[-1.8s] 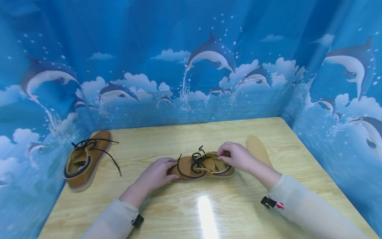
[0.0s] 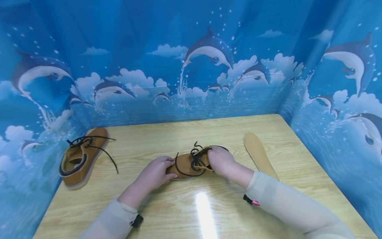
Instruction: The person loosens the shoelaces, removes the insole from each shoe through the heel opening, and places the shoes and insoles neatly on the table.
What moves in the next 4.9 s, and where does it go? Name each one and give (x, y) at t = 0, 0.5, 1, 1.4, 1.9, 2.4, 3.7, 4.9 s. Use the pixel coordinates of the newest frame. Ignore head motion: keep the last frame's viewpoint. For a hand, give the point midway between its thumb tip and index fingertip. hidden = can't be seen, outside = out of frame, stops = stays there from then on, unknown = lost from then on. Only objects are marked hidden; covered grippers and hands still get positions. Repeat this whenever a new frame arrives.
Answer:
tan insole: hidden hidden hidden hidden hidden hidden (219, 155) (254, 144)
right hand: (212, 159) (209, 161) (207, 158) (209, 162) (212, 158) (210, 157) (217, 146) (266, 134)

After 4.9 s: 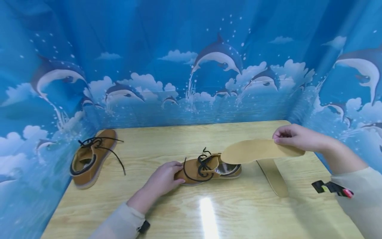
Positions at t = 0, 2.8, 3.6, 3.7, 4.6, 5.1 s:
tan insole: (262, 150) hidden (295, 168) stops

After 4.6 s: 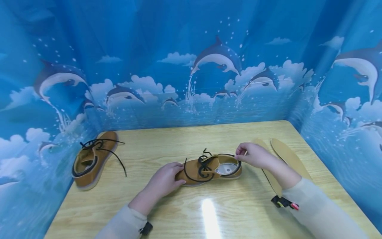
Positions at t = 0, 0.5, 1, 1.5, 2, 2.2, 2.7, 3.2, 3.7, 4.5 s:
brown shoe with black laces: (208, 169) (208, 169) (200, 168) (191, 166) (185, 164) (181, 163) (174, 161) (169, 161) (162, 161) (126, 159)
left hand: (184, 175) (183, 173) (174, 169) (164, 160) (161, 151) (160, 147) (151, 147) (158, 158) (146, 154) (109, 151)
right hand: (236, 157) (233, 160) (226, 167) (213, 172) (202, 175) (197, 174) (188, 172) (179, 175) (189, 168) (220, 156)

